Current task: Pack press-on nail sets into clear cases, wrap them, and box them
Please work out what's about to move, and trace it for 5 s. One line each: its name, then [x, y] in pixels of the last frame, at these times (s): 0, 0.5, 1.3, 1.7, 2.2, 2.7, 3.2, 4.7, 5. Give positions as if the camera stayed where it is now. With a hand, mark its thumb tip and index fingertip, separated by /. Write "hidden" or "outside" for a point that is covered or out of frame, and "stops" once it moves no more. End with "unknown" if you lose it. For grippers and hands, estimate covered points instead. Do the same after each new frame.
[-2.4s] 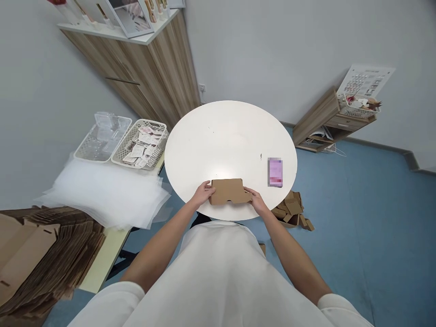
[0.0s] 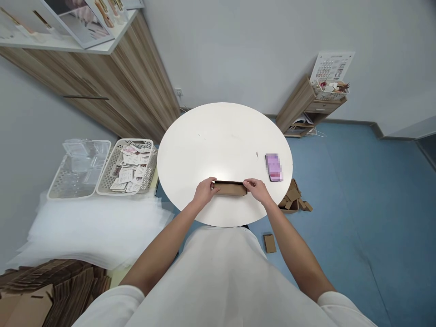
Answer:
brown cardboard mailer box: [230, 188] [230, 191] [228, 192] [229, 193] [234, 196] [236, 200] [287, 210] hidden hidden
left hand: [219, 188]/[218, 181] [215, 192]/[219, 182] [214, 195]/[219, 185] [214, 191]/[215, 188] [222, 202]/[219, 196] [226, 196]/[225, 193] [284, 205]/[277, 202] [198, 208]/[196, 204] [175, 214]/[172, 210]
right hand: [245, 182]/[243, 183] [244, 187]/[243, 185] [243, 194]/[243, 187] [242, 196]/[243, 187] [247, 208]/[250, 201] [250, 197]/[249, 197] [302, 207]/[299, 205] [224, 196]/[223, 195] [193, 198]/[191, 198]

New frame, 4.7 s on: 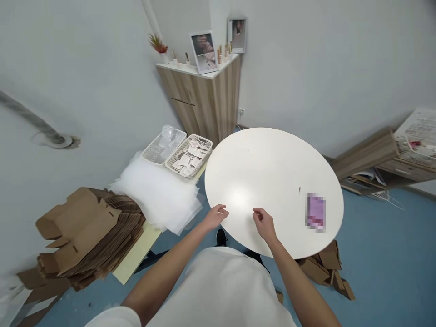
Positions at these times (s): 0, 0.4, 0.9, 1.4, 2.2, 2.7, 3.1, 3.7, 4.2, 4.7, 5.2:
card of purple press-on nails: hidden hidden hidden [185, 160] [185, 158] [215, 174] [243, 199] [248, 203] [232, 195] [221, 188] [222, 187]
left hand: [228, 212]/[226, 208] [210, 206]/[206, 202] [187, 179]/[186, 176] unknown
right hand: [255, 213]/[253, 212] [228, 201]/[225, 200] [199, 173]/[198, 172] [189, 164]/[187, 160] [191, 159]/[189, 154] [220, 172]/[221, 167] [253, 197]/[253, 194] [251, 216]/[256, 198] [235, 206]/[239, 190] [225, 195]/[229, 184] [223, 195]/[230, 186]

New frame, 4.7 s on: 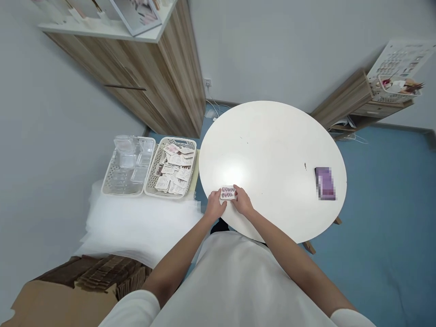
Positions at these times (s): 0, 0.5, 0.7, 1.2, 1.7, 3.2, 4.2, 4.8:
card of purple press-on nails: [228, 193] [227, 191] [227, 191] [217, 178] [215, 177] stops
clear hinged plastic case: hidden hidden hidden hidden hidden hidden [134, 175] [123, 180]
left hand: [225, 200]/[222, 188] [226, 201]/[220, 188] [225, 201]/[221, 188] [212, 188]/[211, 176] [211, 186]/[209, 175] [145, 236]/[142, 222] [132, 182]/[132, 182] [117, 190]/[113, 187]
right hand: [234, 199]/[234, 185] [233, 200]/[235, 186] [232, 202]/[231, 190] [222, 187]/[222, 177] [222, 185]/[222, 176] [165, 214]/[164, 211] [139, 179]/[141, 166] [128, 174]/[130, 171]

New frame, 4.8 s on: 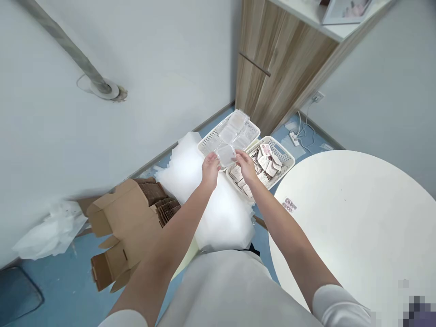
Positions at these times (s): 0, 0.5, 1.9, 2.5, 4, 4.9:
clear hinged plastic case: [227, 155] [247, 223] outside outside [332, 285] [332, 275]
left hand: [219, 160]/[214, 154] [236, 227]/[237, 220] outside outside/[364, 324] [327, 298]/[321, 281] [330, 294]/[324, 274]
right hand: [236, 155]/[234, 151] [264, 235]/[265, 224] outside outside [346, 318]/[340, 299] [337, 304]/[340, 286]

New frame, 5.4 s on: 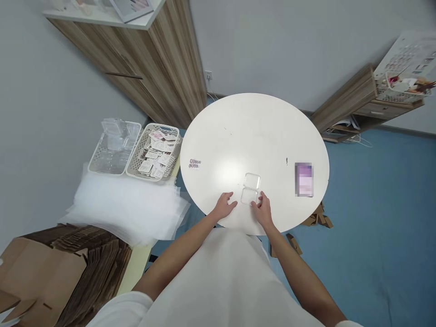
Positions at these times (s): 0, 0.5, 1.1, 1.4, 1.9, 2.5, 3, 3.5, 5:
card of purple press-on nails: [194, 164] [194, 164] [194, 164] [194, 164] [197, 165] [195, 172] [220, 187] [248, 200] [244, 203]
clear hinged plastic case: [251, 189] [250, 190] [250, 190] [250, 190] [250, 190] [250, 190] [250, 190] [250, 190] [247, 197]
left hand: [236, 203]/[233, 194] [194, 198]/[195, 192] [158, 206]/[156, 200] [157, 207]/[153, 201] [177, 185]/[178, 177] [191, 181]/[189, 169] [214, 194]/[215, 177] [242, 207]/[245, 192] [240, 202]/[239, 198]
right hand: [254, 202]/[262, 192] [219, 197]/[226, 184] [169, 201]/[170, 196] [158, 209]/[159, 200] [195, 170]/[201, 157] [199, 177]/[200, 165] [224, 195]/[226, 178] [252, 209]/[254, 194] [256, 196]/[253, 191]

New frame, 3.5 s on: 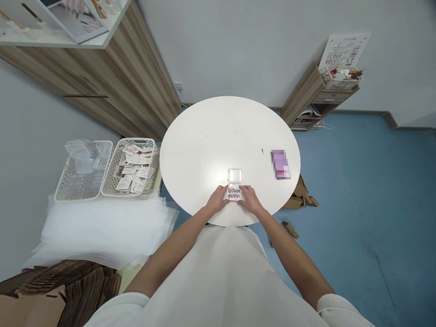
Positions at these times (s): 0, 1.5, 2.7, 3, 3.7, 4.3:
card of purple press-on nails: [234, 193] [231, 197] [233, 197] [233, 195] [231, 192] [207, 188]
clear hinged plastic case: [234, 183] [231, 191] [233, 192] [233, 194] [231, 191] [206, 187]
left hand: [229, 201]/[230, 187] [226, 196]/[224, 193] [228, 197]/[226, 193] [226, 196]/[225, 192] [227, 199]/[225, 196] [201, 196]/[199, 188]
right hand: [239, 201]/[238, 186] [239, 187]/[237, 184] [246, 185]/[241, 187] [243, 189]/[240, 185] [236, 196]/[238, 187] [210, 191]/[215, 183]

